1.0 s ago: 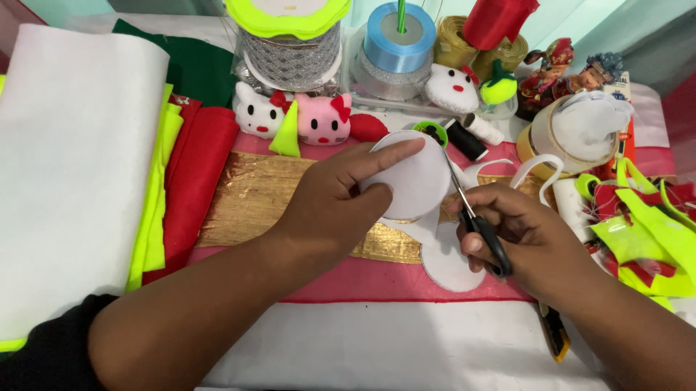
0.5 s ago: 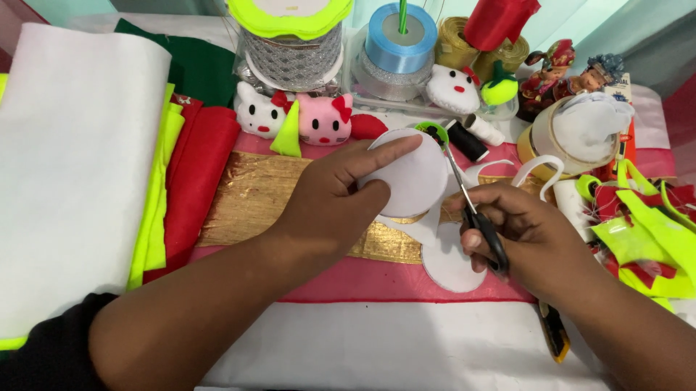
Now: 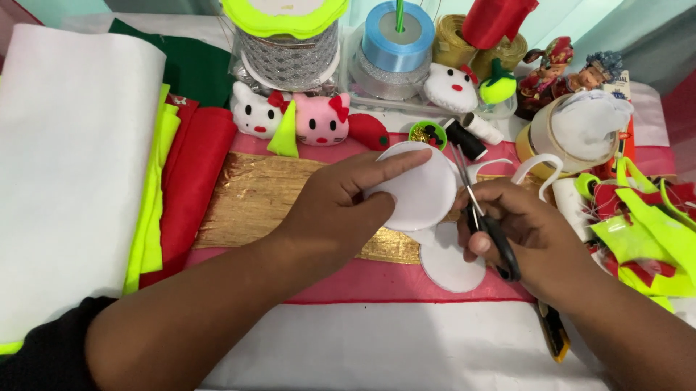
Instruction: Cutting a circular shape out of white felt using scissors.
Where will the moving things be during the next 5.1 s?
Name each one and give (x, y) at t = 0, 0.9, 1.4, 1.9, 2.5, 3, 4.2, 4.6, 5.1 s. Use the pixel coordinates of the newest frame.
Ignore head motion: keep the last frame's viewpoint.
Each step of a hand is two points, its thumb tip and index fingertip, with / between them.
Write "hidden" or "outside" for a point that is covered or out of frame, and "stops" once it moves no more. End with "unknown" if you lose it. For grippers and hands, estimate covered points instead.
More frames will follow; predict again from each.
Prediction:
white felt circle: (413, 186) (412, 185) (411, 184) (410, 183) (407, 182) (412, 183) (425, 200) (396, 179) (368, 106)
black-handled scissors: (478, 215) (472, 216) (470, 214) (472, 217) (470, 212) (480, 203) (493, 192) (486, 221) (480, 250)
left hand: (384, 201)/(424, 151) (384, 200)/(424, 148) (384, 199)/(423, 148) (383, 200)/(423, 147) (381, 198)/(422, 147) (386, 200)/(426, 147) (393, 203)/(427, 148) (378, 168)/(394, 119) (355, 152)/(355, 83)
right hand: (471, 236)/(458, 210) (466, 243)/(453, 214) (463, 241)/(451, 214) (464, 243)/(450, 217) (464, 241)/(448, 213) (472, 227)/(461, 200) (468, 217)/(483, 178) (500, 232)/(479, 191) (465, 278)/(471, 232)

